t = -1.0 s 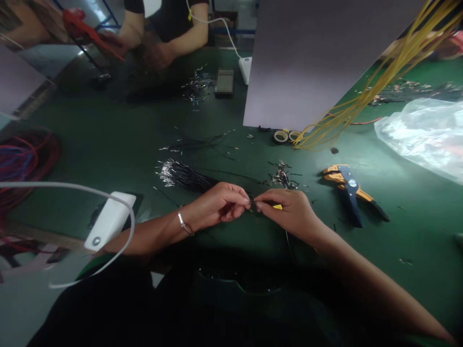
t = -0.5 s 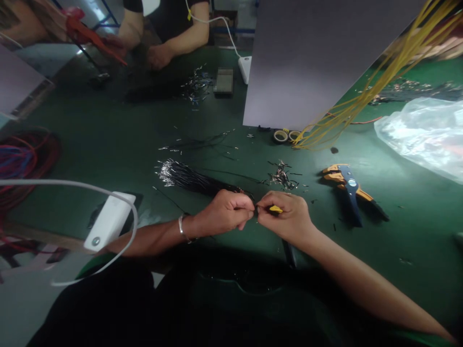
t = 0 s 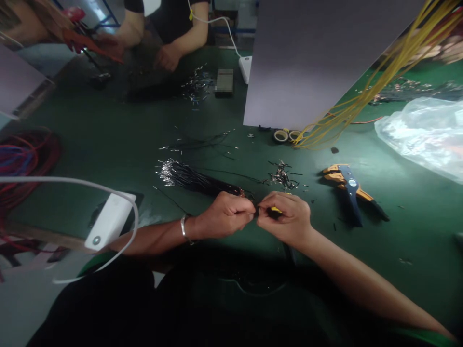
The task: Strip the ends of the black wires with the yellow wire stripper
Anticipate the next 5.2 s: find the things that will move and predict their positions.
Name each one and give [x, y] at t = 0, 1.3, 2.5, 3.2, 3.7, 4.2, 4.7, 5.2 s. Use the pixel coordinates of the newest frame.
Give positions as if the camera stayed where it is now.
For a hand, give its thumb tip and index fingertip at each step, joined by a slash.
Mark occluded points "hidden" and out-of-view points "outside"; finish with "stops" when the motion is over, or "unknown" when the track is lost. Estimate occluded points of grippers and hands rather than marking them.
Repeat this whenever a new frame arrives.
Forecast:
thin black wire: [256, 210] [254, 200] [253, 201] [255, 210] [256, 210] [256, 212] [257, 212] [255, 215]
left hand: [252, 212]/[247, 226] [252, 201]/[250, 204] [252, 202]/[251, 203] [252, 211]/[251, 218] [249, 212]/[252, 219] [249, 213]/[252, 222] [251, 215]/[252, 223] [254, 217]/[255, 216]
right hand: [265, 207]/[262, 214] [263, 199]/[258, 201] [256, 206]/[255, 202] [259, 212]/[258, 215] [263, 211]/[261, 219] [264, 211]/[262, 219] [263, 212]/[259, 218] [258, 215]/[259, 214]

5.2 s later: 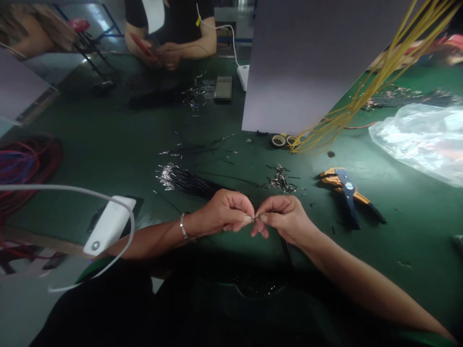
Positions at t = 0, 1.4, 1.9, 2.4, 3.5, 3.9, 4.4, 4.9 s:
thin black wire: [254, 219] [254, 206] [253, 203] [253, 203] [254, 207] [253, 208] [249, 202] [249, 201]
left hand: [253, 220]/[253, 219] [255, 212]/[252, 206] [248, 207]/[250, 209] [250, 205]/[250, 206] [253, 210]/[252, 211] [251, 209]/[250, 211] [248, 203]/[248, 203] [249, 201]/[248, 202]
right hand: [257, 219]/[258, 218] [260, 202]/[260, 209] [260, 201]/[260, 210] [261, 202]/[258, 205] [257, 207]/[257, 210] [257, 207]/[259, 211] [283, 201]/[285, 208] [300, 236]/[297, 228]

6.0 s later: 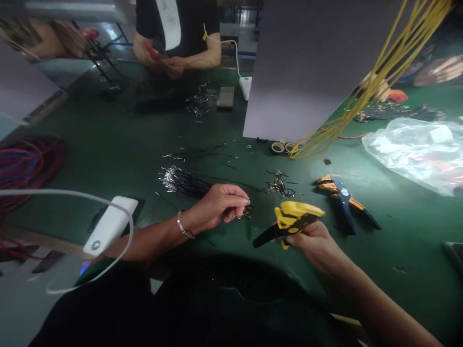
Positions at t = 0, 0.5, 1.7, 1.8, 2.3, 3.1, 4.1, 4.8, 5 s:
yellow and black wire stripper: [289, 222] [277, 220] [278, 220] [277, 221] [271, 225] [272, 225] [272, 227] [272, 225] [273, 223]
thin black wire: [250, 201] [246, 197] [246, 207] stops
left hand: [249, 202]/[248, 204] [245, 197]/[245, 199] [244, 209]/[246, 209] [243, 210]/[246, 209] [244, 213]/[247, 212] stops
right hand: [285, 239]/[279, 233] [281, 235]/[270, 229] [276, 244]/[259, 227] [275, 247]/[259, 228] [270, 248]/[254, 234] [265, 246]/[262, 245] [269, 243]/[267, 244] [270, 238]/[268, 239] [270, 238]/[268, 238]

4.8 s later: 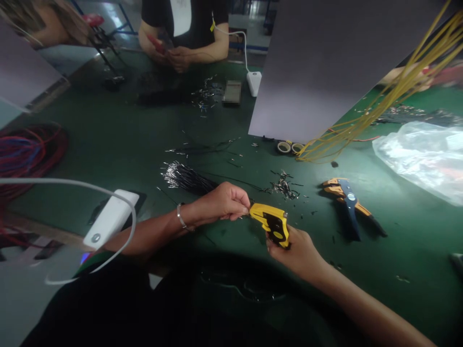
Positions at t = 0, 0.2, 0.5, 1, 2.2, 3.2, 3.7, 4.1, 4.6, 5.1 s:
yellow and black wire stripper: [276, 227] [277, 226] [277, 226] [276, 224] [272, 215] [285, 230] [289, 243] stops
thin black wire: [250, 210] [250, 209] [252, 207] [250, 207] [248, 200] [252, 204] [253, 205] [255, 208] [257, 213] [258, 213]
left hand: [247, 213]/[249, 213] [249, 213]/[250, 214] [245, 210]/[251, 211] [247, 210]/[250, 210] [250, 203]/[249, 203] [249, 203]/[251, 208] [250, 204]/[252, 210] [248, 206]/[251, 213] [251, 213]/[253, 221] [252, 212]/[253, 220]
right hand: [272, 239]/[270, 240] [272, 239]/[270, 240] [273, 240]/[271, 240] [273, 239]/[271, 239] [270, 235]/[268, 230] [282, 230]/[295, 254] [268, 215]/[262, 207] [261, 213]/[254, 214] [264, 214]/[258, 222] [265, 214]/[259, 221]

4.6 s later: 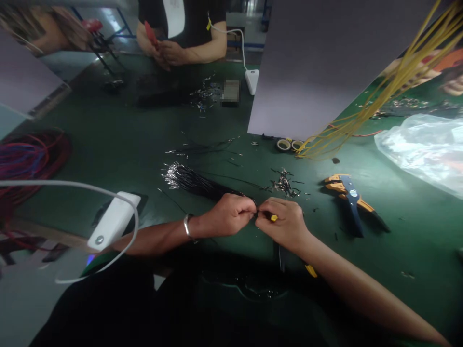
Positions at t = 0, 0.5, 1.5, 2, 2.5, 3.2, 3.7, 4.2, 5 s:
thin black wire: [256, 212] [257, 211] [258, 213] [255, 207] [255, 207] [259, 220] [259, 221] [260, 222] [255, 195]
left hand: [250, 212]/[252, 220] [250, 210]/[252, 219] [252, 212]/[253, 218] [252, 207]/[252, 209] [256, 210]/[254, 213] [253, 218]/[254, 228] [253, 221]/[254, 230] [255, 223]/[256, 228] [254, 199]/[251, 201]
right hand: [263, 212]/[258, 220] [264, 212]/[258, 220] [264, 212]/[262, 216] [260, 211]/[259, 211] [262, 210]/[255, 213] [265, 219]/[262, 228] [266, 222]/[264, 231] [289, 204]/[288, 211] [273, 194]/[273, 192]

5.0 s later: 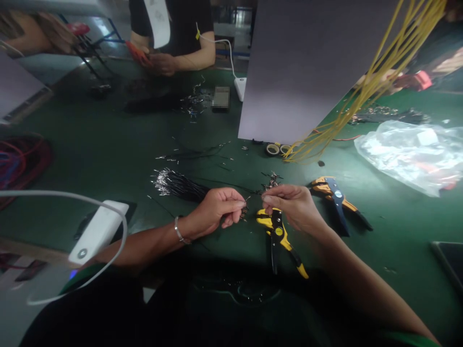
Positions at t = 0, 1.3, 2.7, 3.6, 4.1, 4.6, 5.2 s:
yellow and black wire stripper: [279, 234] [279, 234] [279, 234] [279, 234] [278, 234] [278, 233] [286, 208]
thin black wire: [247, 200] [251, 210] [249, 210] [243, 204] [242, 200] stops
right hand: [264, 199]/[264, 197] [256, 205]/[257, 208] [251, 206]/[255, 212] [274, 201]/[275, 207] [285, 247]/[284, 236] [280, 247]/[284, 248] [281, 224]/[280, 219]

